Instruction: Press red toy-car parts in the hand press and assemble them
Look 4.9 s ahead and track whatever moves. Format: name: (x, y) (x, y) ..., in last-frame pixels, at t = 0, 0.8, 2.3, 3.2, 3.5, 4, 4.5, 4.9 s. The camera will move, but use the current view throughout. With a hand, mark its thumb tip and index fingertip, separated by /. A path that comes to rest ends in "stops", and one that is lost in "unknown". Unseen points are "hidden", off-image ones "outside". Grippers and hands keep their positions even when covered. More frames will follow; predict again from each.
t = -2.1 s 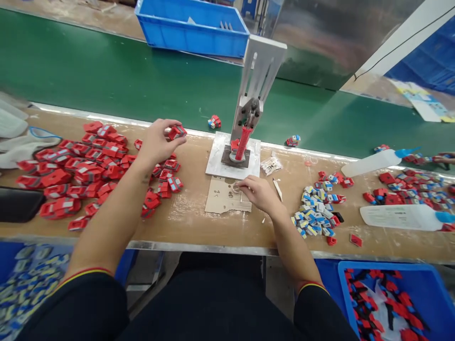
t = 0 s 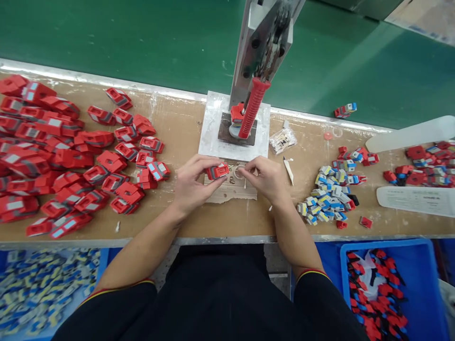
red toy car body: (218, 171) (223, 176) (219, 174) (222, 182) (220, 192) (217, 176) (231, 188) (234, 204)
blue, yellow and white toy part: hidden hidden (301, 195) (237, 183) (230, 198) (224, 187) (235, 205) (236, 220)
cotton swab: (240, 170) (234, 179) (249, 185) hidden hidden hidden hidden hidden
left hand: (229, 176)/(224, 167) (231, 180)/(229, 172) (228, 179)/(222, 163) (226, 189)/(238, 173) (226, 203)/(238, 190) (228, 205)/(223, 172) (238, 213)/(227, 177) (239, 226)/(232, 199)
right hand: (240, 168)/(247, 176) (238, 178)/(248, 184) (292, 202)/(295, 187) (232, 193)/(225, 181) (227, 212)/(225, 201) (224, 195)/(217, 196) (271, 181)/(235, 178) (262, 187)/(239, 200)

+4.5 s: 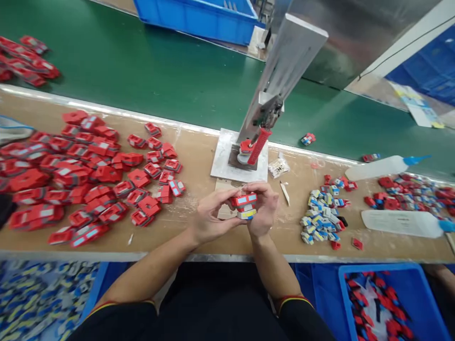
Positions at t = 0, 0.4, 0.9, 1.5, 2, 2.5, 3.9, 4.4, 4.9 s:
red press lever handle: (258, 147) (258, 147) (258, 147) (278, 151) (329, 12) (329, 12) (264, 165) (264, 139) (259, 146)
assembled red toy car: (246, 147) (246, 147) (246, 147) (246, 147) (246, 147) (286, 154) (332, 144) stops
red toy car body: (244, 201) (248, 213) (261, 212) (236, 167) (236, 162) (231, 137) hidden hidden (246, 146)
blue, yellow and white toy part: (247, 214) (250, 225) (258, 225) (232, 174) (231, 169) (226, 152) hidden hidden hidden
left hand: (248, 222)/(243, 191) (251, 232)/(247, 207) (257, 237)/(256, 200) (232, 179)/(241, 168) (231, 175)/(239, 164) (229, 153)/(228, 133) unknown
right hand: (276, 195)/(246, 193) (270, 198)/(250, 210) (290, 207)/(258, 205) (317, 177)/(259, 165) (263, 147)/(265, 139) (293, 148)/(284, 146) (236, 172)/(236, 156) (222, 168)/(234, 169) (308, 202)/(293, 208)

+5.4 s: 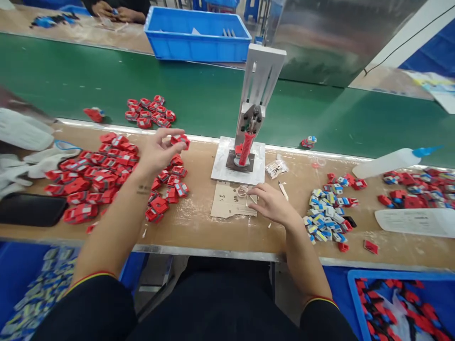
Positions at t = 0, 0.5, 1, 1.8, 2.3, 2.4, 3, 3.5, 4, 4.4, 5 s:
red toy car body: (180, 141) (222, 176) (228, 190) (227, 189) (227, 189) (228, 189) (225, 188) (224, 185) (228, 188) stops
blue, yellow and white toy part: hidden hidden hidden hidden hidden hidden hidden hidden (321, 199) (265, 188) (250, 189)
left hand: (186, 144)/(182, 134) (229, 183)/(226, 170) (237, 196)/(233, 184) (235, 193)/(232, 183) (234, 192)/(233, 185) (233, 192)/(234, 185) (232, 191)/(232, 184) (230, 191)/(226, 177) (234, 194)/(232, 183) (237, 196)/(236, 183) (232, 194)/(236, 182)
right hand: (249, 202)/(245, 196) (244, 189)/(242, 192) (249, 186)/(252, 189) (250, 184)/(253, 189) (247, 188)/(251, 193) (241, 189)/(245, 195) (251, 186)/(254, 192) (319, 196)/(319, 195) (326, 196)/(320, 187) (267, 192)/(269, 184) (242, 191)/(249, 186)

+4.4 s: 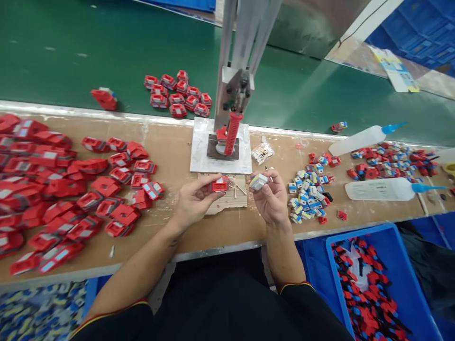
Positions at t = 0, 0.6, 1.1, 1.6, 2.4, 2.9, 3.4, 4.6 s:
red press lever handle: (232, 133) (232, 133) (232, 133) (232, 133) (240, 146) (256, 91) outside outside
red toy car body: (223, 134) (223, 134) (223, 134) (223, 134) (223, 134) (223, 134) (238, 136) (334, 71)
red toy car body: (220, 185) (217, 186) (215, 181) (238, 205) (209, 150) (208, 148) (223, 174) (147, 179)
blue, yellow and white toy part: (258, 182) (241, 184) (226, 188) (242, 219) (208, 161) (207, 157) (215, 184) (133, 194)
bunch of red toy car bodies: (178, 95) (178, 95) (178, 95) (178, 95) (178, 95) (178, 95) (178, 95) (249, 105)
left hand: (226, 194)/(223, 177) (220, 190)/(223, 176) (224, 198)/(225, 181) (242, 223)/(246, 196) (207, 165)/(214, 158) (207, 161)/(216, 155) (215, 186)/(229, 177) (129, 181)/(136, 163)
right hand: (262, 187)/(263, 176) (233, 189)/(240, 180) (217, 189)/(228, 190) (267, 201)/(229, 197) (264, 166)/(229, 173) (228, 142)/(233, 130) (226, 141)/(226, 135) (250, 117)/(259, 103)

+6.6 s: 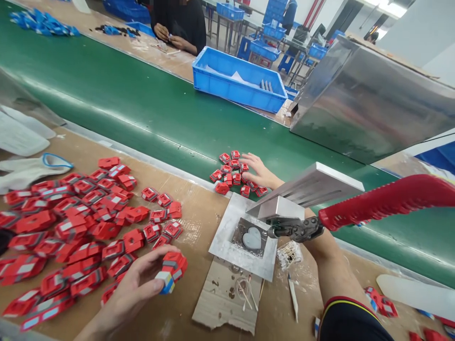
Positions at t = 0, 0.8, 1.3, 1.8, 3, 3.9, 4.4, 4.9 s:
red toy car body: (173, 264) (182, 252) (183, 260) (180, 255) (176, 243) (176, 248) (175, 254) (214, 221)
blue, yellow and white toy part: (166, 281) (175, 267) (173, 276) (174, 271) (170, 258) (170, 262) (170, 269) hidden
bunch of red toy car bodies: (235, 174) (242, 174) (245, 173) (235, 173) (199, 179) (189, 192) stops
assembled red toy car: hidden (292, 142) (431, 293) stops
left hand: (165, 273)/(172, 250) (179, 261)/(181, 239) (180, 270)/(181, 244) (176, 263)/(179, 245) (171, 249)/(175, 233) (170, 255)/(175, 239) (169, 264)/(176, 242) (230, 241)/(225, 214)
right hand: (237, 180)/(232, 167) (266, 154)/(264, 146) (271, 210)/(271, 186) (236, 191)/(237, 161) (221, 156)/(208, 160) (205, 152)/(194, 149) (217, 142)/(202, 147) (412, 182)/(361, 168)

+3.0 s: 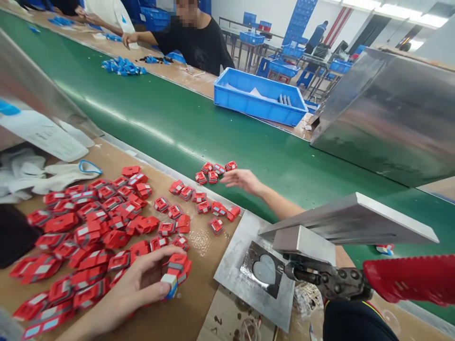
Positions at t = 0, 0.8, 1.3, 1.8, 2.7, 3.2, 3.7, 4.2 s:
red press lever handle: (416, 278) (416, 278) (416, 278) (416, 278) (416, 278) (441, 255) (329, 305) (305, 302)
red toy car body: (178, 267) (177, 272) (175, 280) (222, 246) (263, 249) (272, 247) (273, 252) (272, 253)
blue, yellow and white toy part: (170, 285) (169, 290) (168, 299) hidden hidden hidden hidden hidden
bunch of red toy car bodies: (210, 192) (199, 205) (197, 209) stops
left hand: (171, 276)/(180, 253) (170, 283)/(179, 259) (166, 295)/(179, 264) (238, 275)/(235, 237) (262, 267)/(265, 240) (267, 259)/(275, 241) (269, 263)/(278, 244) (266, 262)/(279, 244)
right hand: (234, 171)/(221, 173) (218, 165)/(208, 161) (231, 156)/(216, 160) outside/(411, 198) unknown

